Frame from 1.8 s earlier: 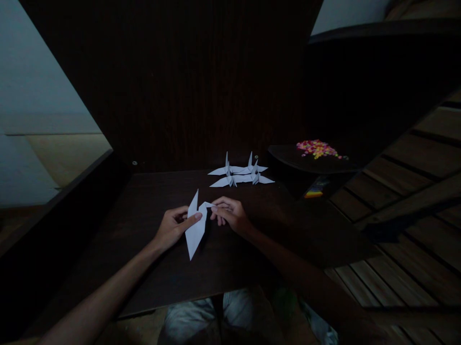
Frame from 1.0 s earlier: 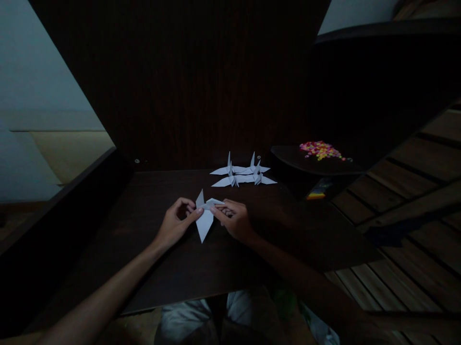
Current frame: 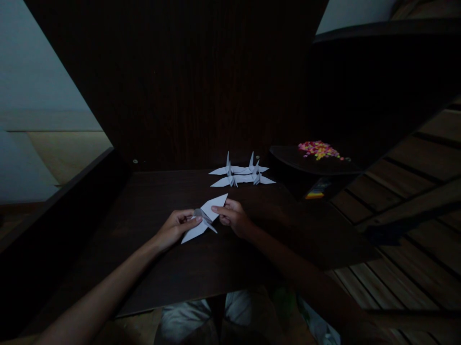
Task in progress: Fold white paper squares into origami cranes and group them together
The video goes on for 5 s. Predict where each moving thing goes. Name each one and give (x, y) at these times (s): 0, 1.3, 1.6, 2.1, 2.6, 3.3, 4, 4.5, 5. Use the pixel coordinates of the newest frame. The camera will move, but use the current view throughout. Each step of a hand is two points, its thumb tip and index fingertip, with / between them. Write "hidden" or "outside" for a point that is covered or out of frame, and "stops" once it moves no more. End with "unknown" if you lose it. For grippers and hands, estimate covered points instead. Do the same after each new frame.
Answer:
white origami crane: (205, 217) (209, 219) (209, 219) (210, 215) (210, 215) (211, 214) (199, 202) (211, 207) (208, 210)
left hand: (204, 220)/(207, 220) (204, 223)/(205, 227) (205, 223)/(204, 228) (205, 220)/(202, 227) (204, 221)/(202, 227) (204, 222)/(202, 227) (197, 207)/(196, 211) (194, 210)/(185, 199) (193, 217)/(194, 215)
right hand: (212, 208)/(214, 208) (211, 211)/(217, 221) (214, 210)/(216, 218) (217, 206)/(218, 213) (217, 205)/(220, 210) (218, 204)/(220, 210) (209, 221)/(216, 209) (216, 211)/(214, 212) (216, 215)/(213, 214)

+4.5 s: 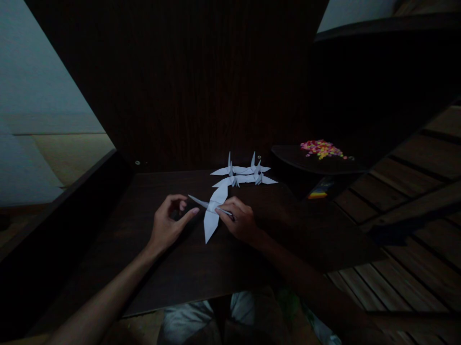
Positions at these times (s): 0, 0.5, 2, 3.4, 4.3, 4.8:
left hand: (196, 210)/(188, 200) (195, 217)/(196, 215) (191, 216)/(190, 201) (196, 217)/(197, 209) (199, 219)/(200, 216) (206, 221)/(206, 227)

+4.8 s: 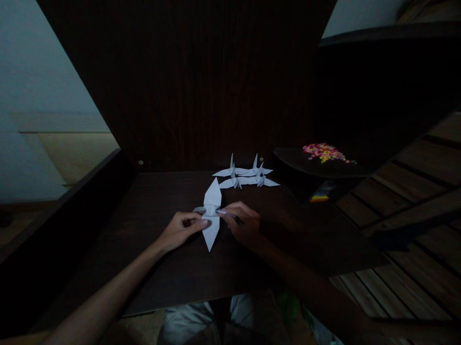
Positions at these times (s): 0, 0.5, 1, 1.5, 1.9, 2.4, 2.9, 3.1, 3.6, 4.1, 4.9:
white origami crane: (212, 212) (212, 216) (214, 222) (211, 217) (209, 215) (242, 208) (250, 195) (248, 191) stops
left hand: (208, 222)/(208, 228) (208, 227)/(208, 231) (207, 232)/(204, 237) (206, 226)/(205, 229) (206, 223)/(205, 227) (203, 209)/(206, 223) (203, 211)/(205, 224) (203, 211)/(205, 224) (203, 212)/(204, 225) (203, 212)/(203, 224) (204, 219)/(206, 222)
right hand: (222, 214)/(220, 215) (223, 204)/(227, 216) (220, 209)/(226, 218) (223, 197)/(230, 219) (218, 230)/(223, 220) (251, 206)/(254, 217) (252, 198)/(255, 203) (252, 195)/(255, 199) (251, 198)/(256, 200) (253, 197)/(256, 198) (253, 194)/(255, 196)

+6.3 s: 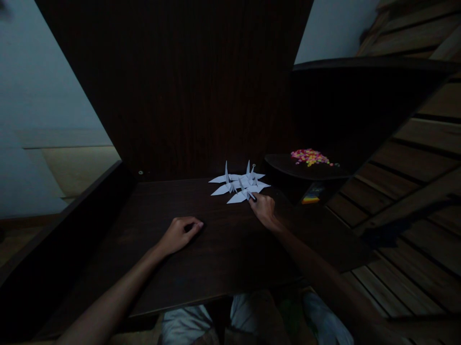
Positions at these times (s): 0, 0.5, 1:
right hand: (252, 198)/(251, 195) (253, 199)/(254, 195) (265, 204)/(265, 204)

